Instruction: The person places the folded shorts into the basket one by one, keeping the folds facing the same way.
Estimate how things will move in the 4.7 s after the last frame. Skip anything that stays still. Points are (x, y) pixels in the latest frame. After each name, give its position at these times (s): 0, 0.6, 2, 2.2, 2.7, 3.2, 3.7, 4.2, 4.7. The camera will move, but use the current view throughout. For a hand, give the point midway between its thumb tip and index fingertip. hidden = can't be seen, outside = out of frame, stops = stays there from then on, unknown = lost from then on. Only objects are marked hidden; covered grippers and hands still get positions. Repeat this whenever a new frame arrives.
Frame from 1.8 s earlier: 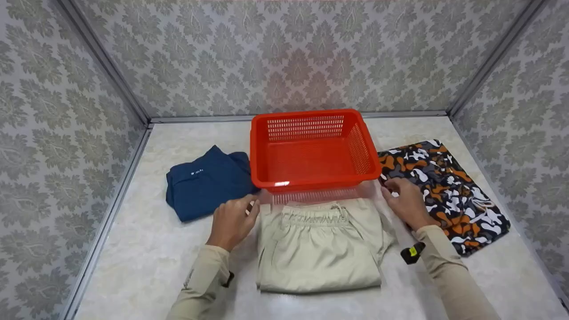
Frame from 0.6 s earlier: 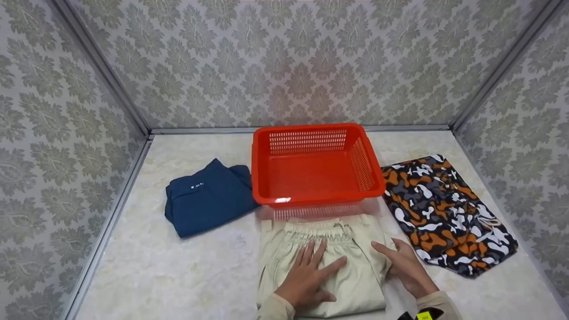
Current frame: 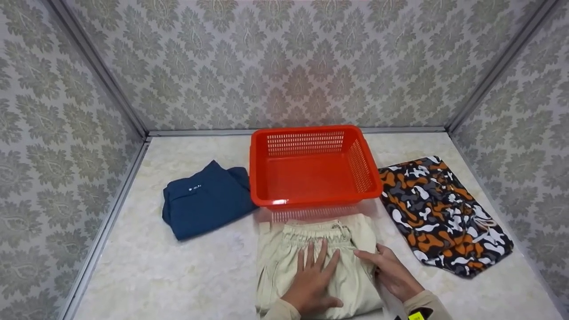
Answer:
folded cream shorts: (318, 268) (316, 269) (330, 269) (332, 269) (331, 269) (332, 266) (333, 265) (333, 258) (332, 238)
left hand: (335, 274) (334, 271) (281, 248) (286, 246) (286, 243) (281, 242) (285, 240) (283, 236) (279, 218)
right hand: (351, 241) (342, 241) (363, 242) (364, 242) (366, 243) (366, 244) (367, 240) (370, 233) (369, 211)

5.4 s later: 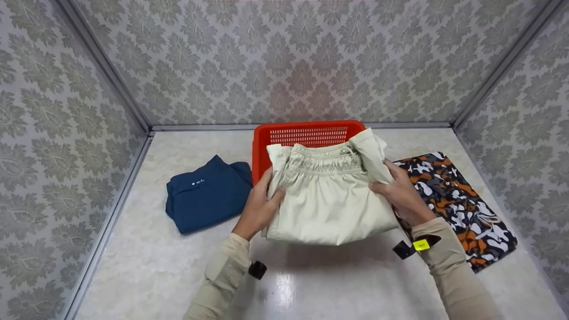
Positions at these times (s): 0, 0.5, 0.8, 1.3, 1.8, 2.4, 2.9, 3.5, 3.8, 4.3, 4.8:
folded cream shorts: (329, 191) (324, 172) (321, 162) (321, 156) (316, 154) (317, 166) stops
left hand: (277, 173) (282, 156) (283, 150) (285, 142) (284, 141) (284, 162) (277, 165) (302, 178) (301, 179) (301, 181) (291, 166)
right hand: (365, 169) (356, 147) (351, 138) (347, 133) (340, 134) (341, 148) (342, 143) (313, 173) (313, 174) (314, 175) (323, 162)

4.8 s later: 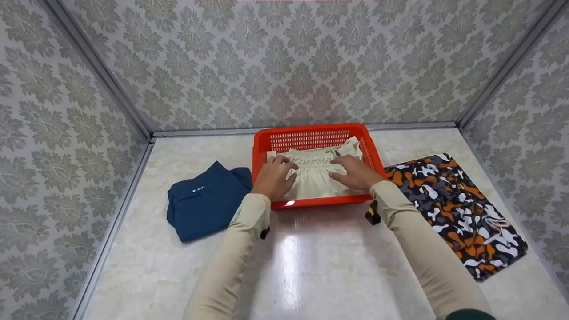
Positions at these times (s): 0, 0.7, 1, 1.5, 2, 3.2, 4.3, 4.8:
folded dark blue shorts: (210, 202) (210, 202) (210, 202) (214, 210) (216, 226) (257, 252) (306, 252) (312, 252)
left hand: (292, 171) (235, 204) (249, 209) (247, 218) (246, 236) (287, 267) (333, 275) (340, 268)
right hand: (324, 167) (347, 192) (349, 219) (342, 238) (337, 240) (345, 238) (352, 248) (340, 240)

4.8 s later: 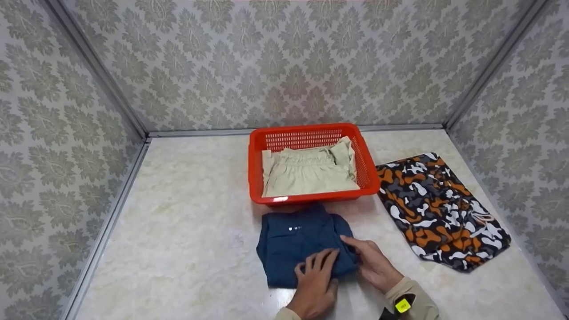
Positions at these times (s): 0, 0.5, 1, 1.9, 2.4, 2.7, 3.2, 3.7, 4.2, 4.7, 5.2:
folded dark blue shorts: (307, 247) (316, 247) (321, 246) (328, 250) (333, 255) (336, 257) (332, 228) (324, 177) (312, 159) (310, 167) (310, 171)
left hand: (333, 262) (342, 264) (331, 265) (292, 237) (297, 238) (292, 242) (288, 215) (283, 161) (278, 144) (275, 154) (275, 158)
right hand: (334, 235) (337, 238) (349, 236) (360, 238) (364, 243) (367, 241) (369, 215) (358, 166) (339, 149) (334, 158) (332, 152)

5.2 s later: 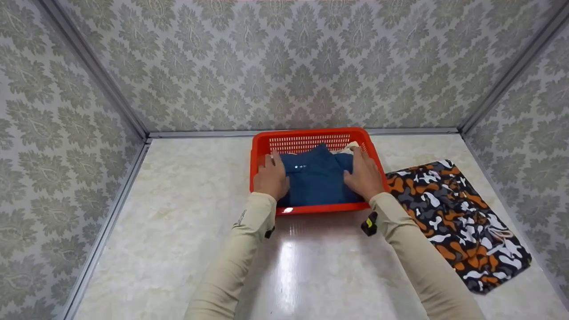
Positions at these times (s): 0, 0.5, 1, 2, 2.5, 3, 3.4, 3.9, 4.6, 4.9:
folded orange camouflage shorts: (455, 225) (455, 225) (455, 225) (455, 225) (455, 225) (455, 228) (455, 234) (455, 237) (454, 242) (452, 247)
left hand: (278, 165) (305, 185) (303, 187) (287, 225) (286, 269) (283, 266) (290, 267) (287, 268) (302, 267) (314, 262)
right hand: (339, 159) (311, 183) (314, 188) (399, 176) (373, 190) (374, 201) (371, 207) (374, 199) (373, 212) (370, 230)

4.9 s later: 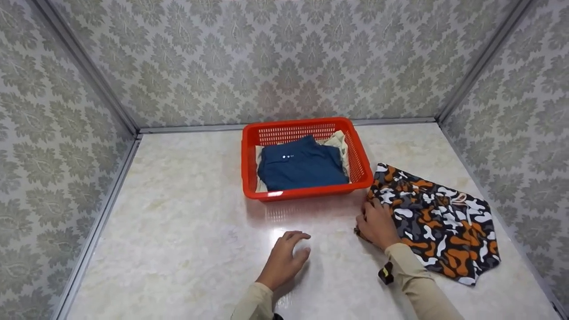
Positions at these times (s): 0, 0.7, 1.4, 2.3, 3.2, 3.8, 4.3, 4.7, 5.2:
folded orange camouflage shorts: (430, 223) (422, 232) (408, 239) (374, 241) (351, 245) (330, 250) (314, 250) stops
left hand: (305, 241) (312, 238) (320, 238) (316, 237) (290, 235) (267, 234) (250, 233) (253, 238) (257, 237)
right hand: (355, 212) (351, 228) (343, 237) (316, 249) (295, 254) (310, 241) (361, 224) (359, 223) (352, 227)

